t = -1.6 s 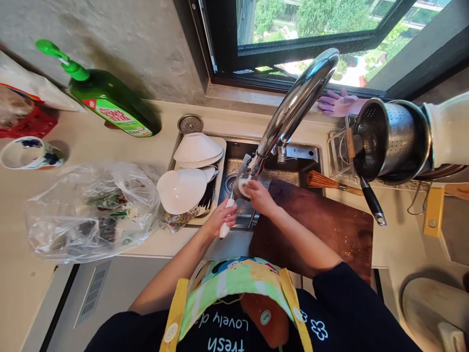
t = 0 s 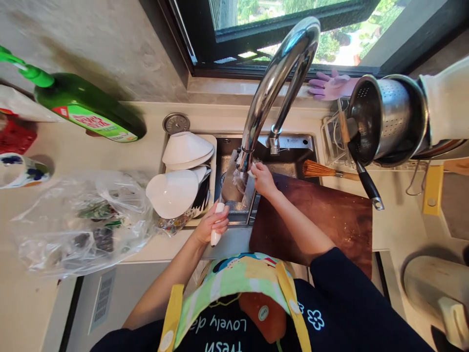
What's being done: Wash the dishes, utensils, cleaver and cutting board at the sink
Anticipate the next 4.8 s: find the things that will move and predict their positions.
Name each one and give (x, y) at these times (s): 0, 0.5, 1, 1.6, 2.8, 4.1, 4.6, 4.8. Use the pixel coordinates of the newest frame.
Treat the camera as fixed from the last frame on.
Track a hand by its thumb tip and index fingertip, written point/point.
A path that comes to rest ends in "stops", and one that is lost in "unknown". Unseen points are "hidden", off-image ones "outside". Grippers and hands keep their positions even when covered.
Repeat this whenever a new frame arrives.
white-handled cleaver: (229, 189) (225, 189) (223, 192) (228, 188) hidden (240, 191) (239, 191) (243, 182)
white dishcloth: (253, 171) (242, 178) (262, 166) (227, 192) (248, 185) (255, 164) (255, 164) (237, 185)
left hand: (227, 214)/(221, 210) (224, 215)/(218, 211) (223, 216)/(215, 217) (229, 207)/(225, 201) unknown
right hand: (254, 177)/(245, 173) (251, 180)/(243, 176) (263, 171)/(259, 163) (234, 196)/(223, 190) (252, 190)/(246, 182) (254, 168)/(248, 168) (255, 166)/(250, 166) (240, 188)/(236, 188)

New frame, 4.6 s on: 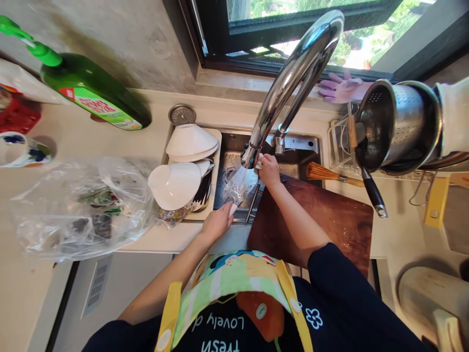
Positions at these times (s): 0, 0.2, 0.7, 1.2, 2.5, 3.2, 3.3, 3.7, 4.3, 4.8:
white dishcloth: (259, 162) (240, 182) (257, 160) (254, 168) (257, 167) (251, 171) (250, 172) (238, 176) (272, 159) (281, 162)
left hand: (231, 215)/(233, 204) (233, 211)/(235, 203) (232, 210)/(234, 199) (232, 210)/(234, 200) (233, 211)/(235, 196) (228, 215)/(230, 200) (228, 215)/(230, 201) (229, 214)/(231, 201) (228, 213)/(228, 201) (225, 202)/(232, 198)
right hand: (259, 164)/(254, 164) (242, 185)/(238, 185) (257, 164)/(251, 163) (254, 169)/(249, 169) (260, 167)/(255, 166) (258, 162)/(254, 162) (252, 170)/(248, 169) (242, 179)/(237, 178) (275, 162)/(276, 154) (283, 160)/(285, 154)

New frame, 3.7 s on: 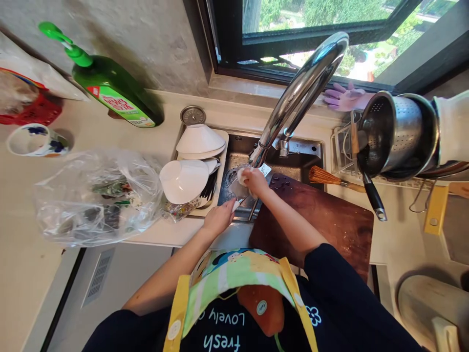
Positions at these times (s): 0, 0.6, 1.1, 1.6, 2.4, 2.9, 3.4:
white-handled cleaver: (243, 192) (240, 185) (240, 188) (241, 184) (244, 175) (244, 164) (242, 168)
white dishcloth: (243, 176) (277, 161) (285, 164) (283, 161) (257, 190) (253, 188) hidden
left hand: (233, 212)/(235, 199) (232, 210)/(232, 199) (230, 199)/(237, 195) (230, 196)/(238, 193) (252, 188)/(247, 183) (247, 186)/(249, 179) (249, 182)/(248, 182)
right hand: (246, 179)/(242, 178) (279, 163)/(280, 156) (287, 162)/(290, 157) (285, 160)/(287, 153) (261, 180)/(263, 179) (247, 200)/(243, 192) (234, 201)/(242, 197)

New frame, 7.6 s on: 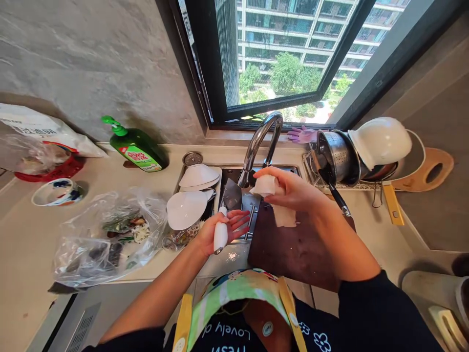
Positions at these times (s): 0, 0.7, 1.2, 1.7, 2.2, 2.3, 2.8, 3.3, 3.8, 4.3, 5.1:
white-handled cleaver: (229, 202) (221, 182) (222, 206) (238, 241) hidden hidden hidden hidden hidden hidden hidden
white dishcloth: (273, 193) (269, 135) stops
left hand: (229, 222)/(239, 213) (222, 203)/(229, 194) (232, 204)/(238, 205) (240, 217)/(251, 229) outside unknown
right hand: (262, 197)/(258, 186) (292, 126)/(288, 126) (245, 201)/(238, 179) (237, 244)/(226, 237) unknown

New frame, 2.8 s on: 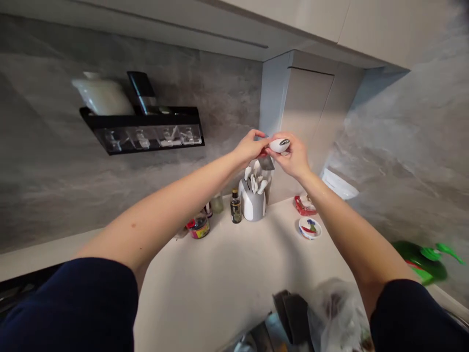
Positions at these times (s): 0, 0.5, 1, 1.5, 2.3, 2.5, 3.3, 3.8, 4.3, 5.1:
white-handled cleaver: (273, 152) (261, 149) (259, 150) (250, 157) hidden hidden hidden hidden hidden hidden
left hand: (274, 139)/(270, 141) (258, 148)/(259, 149) (255, 150)/(256, 152) (247, 152)/(251, 156) outside unknown
right hand: (265, 150)/(269, 143) (256, 150)/(257, 146) (253, 151)/(255, 147) (248, 158)/(250, 156) outside outside unknown

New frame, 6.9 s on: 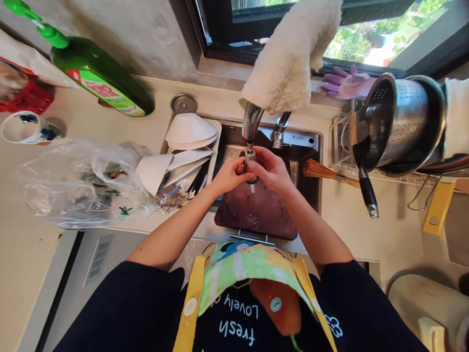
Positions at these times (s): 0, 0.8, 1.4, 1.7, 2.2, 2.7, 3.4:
chrome pull-out faucet head: (251, 167) (244, 183) (261, 190) (273, 194) stops
bamboo pot brush: (325, 172) (325, 172) (325, 172) (325, 172) (328, 174) (323, 177) (307, 224)
left hand: (256, 176)/(254, 167) (244, 200)/(246, 186) (240, 210)/(243, 203) (271, 220)/(266, 185) (283, 198)/(282, 192) (282, 202)/(278, 194) (281, 202)/(279, 193)
right hand: (249, 164)/(247, 153) (232, 189)/(234, 183) (252, 196)/(252, 193) (266, 198)/(265, 196) (334, 193)/(338, 183) (334, 191)/(335, 184) (336, 245)/(320, 225)

